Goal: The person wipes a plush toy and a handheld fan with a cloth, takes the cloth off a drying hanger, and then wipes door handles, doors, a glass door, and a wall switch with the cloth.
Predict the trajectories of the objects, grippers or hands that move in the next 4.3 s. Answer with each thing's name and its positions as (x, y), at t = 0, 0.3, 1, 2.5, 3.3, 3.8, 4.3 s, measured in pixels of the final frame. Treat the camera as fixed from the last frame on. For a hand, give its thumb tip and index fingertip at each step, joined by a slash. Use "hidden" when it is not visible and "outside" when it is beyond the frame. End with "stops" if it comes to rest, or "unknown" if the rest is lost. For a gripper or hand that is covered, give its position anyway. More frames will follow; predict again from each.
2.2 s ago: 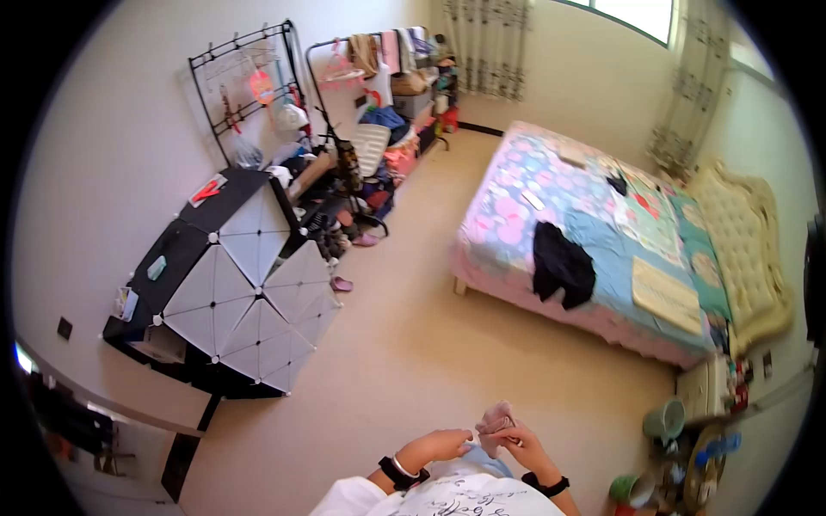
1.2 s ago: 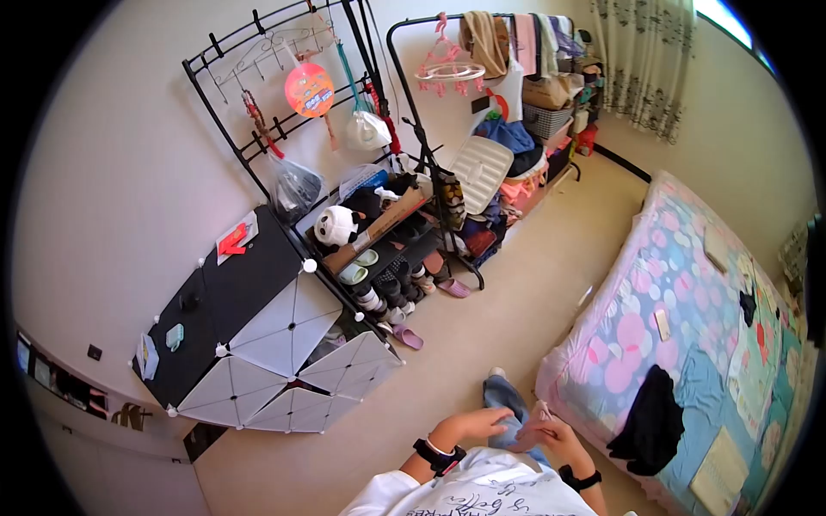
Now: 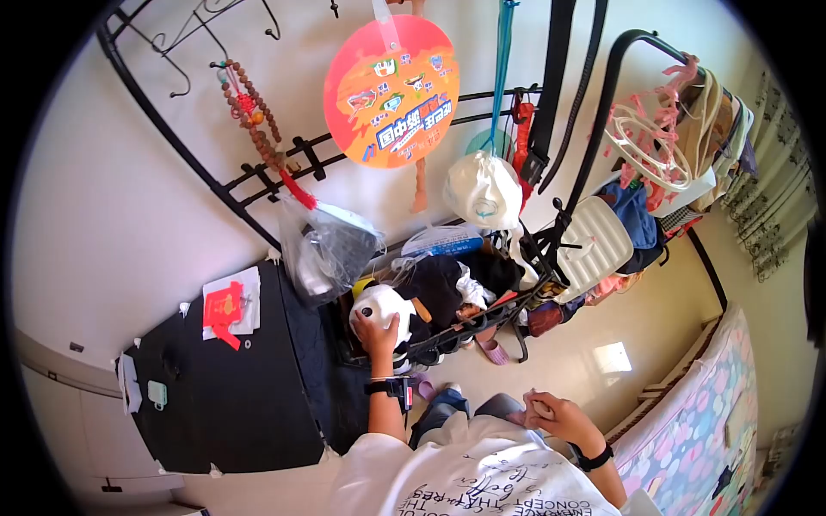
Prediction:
pink cloth: (532, 413) (525, 366) (507, 314) (496, 306) (495, 311) (554, 269) (488, 285)
panda plush toy: (382, 313) (383, 314) (396, 338) (492, 352) (493, 359) (457, 355) (398, 388)
left hand: (398, 314)/(354, 308) (393, 313)/(353, 308) (383, 341)/(365, 331) (490, 350)/(472, 315) (476, 344)/(481, 337) (391, 345)/(412, 341) (397, 330)/(404, 336)
right hand: (534, 420)/(533, 397) (527, 373)/(523, 351) (515, 326)/(503, 307) (494, 291)/(487, 310) (500, 309)/(501, 315) (579, 243)/(566, 254) (510, 310)/(506, 293)

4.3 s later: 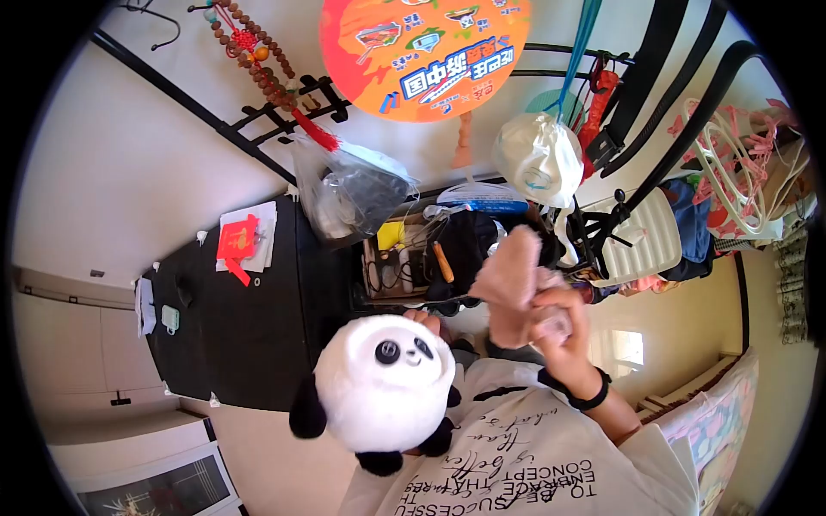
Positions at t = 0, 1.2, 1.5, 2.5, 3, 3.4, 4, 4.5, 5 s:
pink cloth: (516, 286) (546, 307) (568, 303) (552, 319) (570, 329) (555, 337) (602, 195) (528, 279) (491, 275)
panda plush toy: (383, 384) (393, 289) (402, 270) (413, 281) stops
round orange handheld fan: (425, 36) (425, 36) (425, 36) (425, 34) (487, 28) (496, 69) (503, 236) (444, 263) (514, 258)
left hand: (397, 315)/(405, 322) (384, 264)/(401, 254) (377, 287)/(383, 279) (418, 118)/(397, 93) (422, 93)/(426, 70) (430, 141)/(425, 98) (458, 308)/(452, 276) (432, 300)/(381, 245) (425, 290)/(455, 255)
right hand: (533, 326)/(536, 302) (555, 313)/(553, 298) (572, 307)/(570, 294) (554, 324)/(553, 307) (573, 332)/(572, 316) (554, 351)/(554, 331) (585, 240)/(599, 194) (528, 315)/(533, 297) (484, 346)/(472, 321)

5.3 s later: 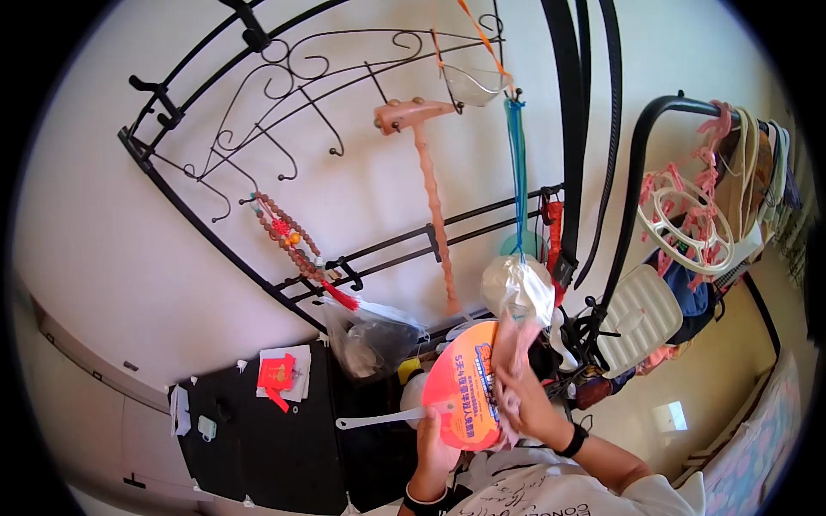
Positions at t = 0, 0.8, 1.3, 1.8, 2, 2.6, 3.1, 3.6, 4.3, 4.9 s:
pink cloth: (511, 368) (544, 387) (552, 416) (533, 320) (517, 305) (532, 312) (510, 313) (499, 353) (517, 388) (535, 390)
round orange handheld fan: (467, 386) (485, 403) (483, 415) (449, 262) (438, 231) (454, 227) (441, 232) (413, 226) stops
left hand: (427, 404)/(448, 381) (432, 408)/(456, 402) (425, 398)/(438, 393) (380, 319)/(391, 301) (362, 283)/(374, 264) (367, 265)/(385, 251) (361, 270)/(367, 263) (292, 260)/(287, 261) (262, 279)/(278, 273) (271, 283)/(295, 291)
right hand: (499, 406)/(497, 370) (531, 374)/(534, 348) (532, 418)/(542, 413) (506, 300)/(512, 286) (501, 272)/(504, 254) (508, 282)/(515, 270) (500, 284)/(511, 284) (492, 335)/(495, 333) (514, 374)/(517, 370) (531, 376)/(533, 374)

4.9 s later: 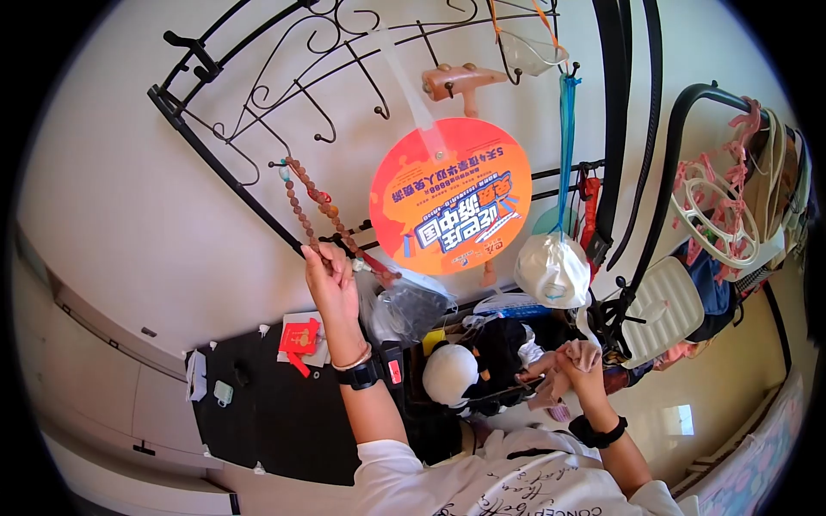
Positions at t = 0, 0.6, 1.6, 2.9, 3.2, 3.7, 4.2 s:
pink cloth: (563, 369) (573, 387) (679, 419) (615, 438) (635, 437) (645, 452) (648, 459)
left hand: (303, 244)/(328, 253) (348, 258)/(343, 235) (543, 373)/(554, 379) unknown
right hand: (560, 355)/(562, 353) (567, 376)/(573, 372) (678, 431)/(682, 408) (624, 444)/(622, 431) (636, 439)/(637, 425) (644, 455)/(648, 443) (653, 458)/(656, 451)

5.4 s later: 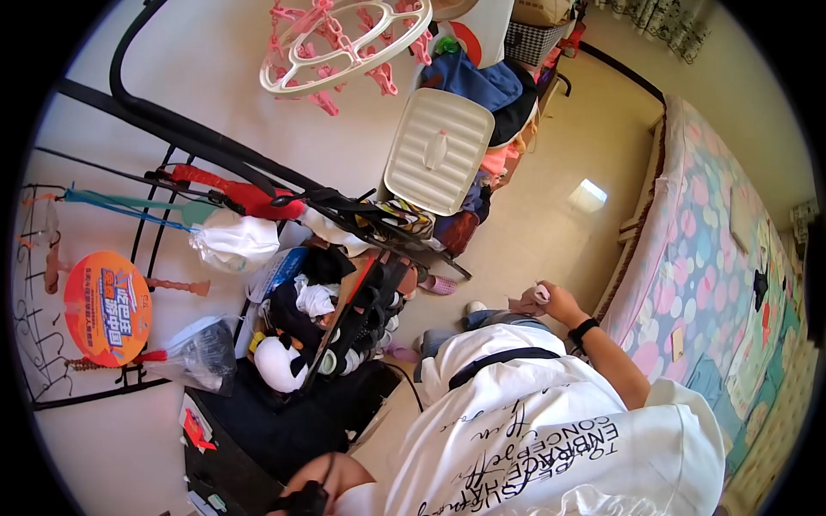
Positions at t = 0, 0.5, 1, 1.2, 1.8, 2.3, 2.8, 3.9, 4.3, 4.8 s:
pink cloth: (533, 299) (549, 280) (398, 187) (246, 130) (281, 166) (328, 90) (335, 81) (340, 33) (302, 2) outside
round pink and white clip hanger: (346, 41) (346, 41) (346, 41) (346, 41) (346, 41) (346, 41) (342, 35) (339, 45) (308, 30) (306, 42)
left hand: (341, 515)/(354, 510) outside (397, 496)/(417, 475) (372, 438)/(384, 404) (324, 355)/(336, 332) (298, 304)/(313, 282) (321, 179)/(326, 149) (293, 75)/(316, 68) (242, 58)/(274, 48) (251, 54)/(266, 44)
right hand: (536, 298)/(538, 286) (550, 276)/(550, 263) (393, 179)/(394, 172) (237, 139)/(237, 115) (265, 177)/(268, 163) (336, 92)/(329, 60) (343, 79)/(346, 61) (352, 39)/(344, 10) (289, 8)/outside outside

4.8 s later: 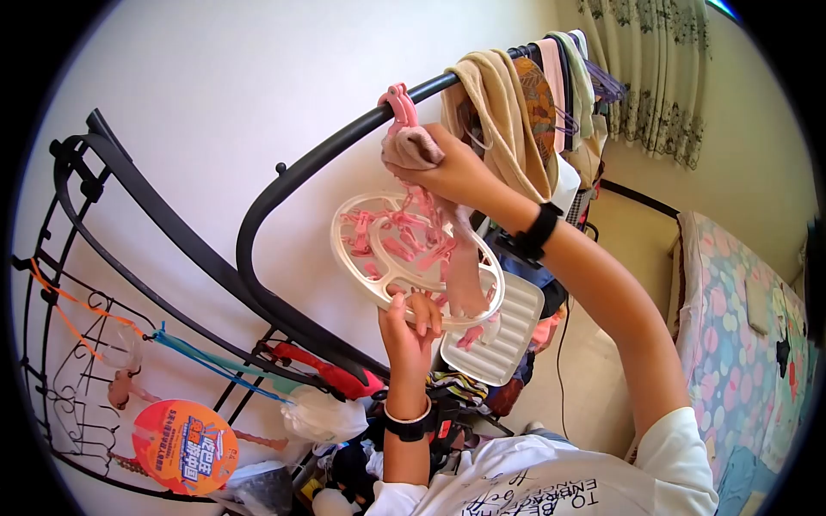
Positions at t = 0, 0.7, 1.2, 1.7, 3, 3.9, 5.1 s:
pink cloth: (416, 152) (421, 127) (410, 131) (430, 144) (487, 225) (577, 326) (514, 424)
round pink and white clip hanger: (417, 255) (416, 267) (450, 263) (430, 281) (448, 314) (503, 361) (515, 376)
left hand: (399, 293)/(411, 285) (388, 308)/(401, 296) (393, 313)/(405, 288) (382, 318)/(385, 291) (421, 363)/(426, 346) (474, 393)/(475, 382) (500, 398)/(499, 406)
right hand: (398, 166)/(413, 144) (395, 123)/(400, 126) (422, 123)/(425, 119) (413, 160)/(415, 151) (463, 227)/(464, 223) (573, 315)/(574, 298) (505, 428)/(505, 400)

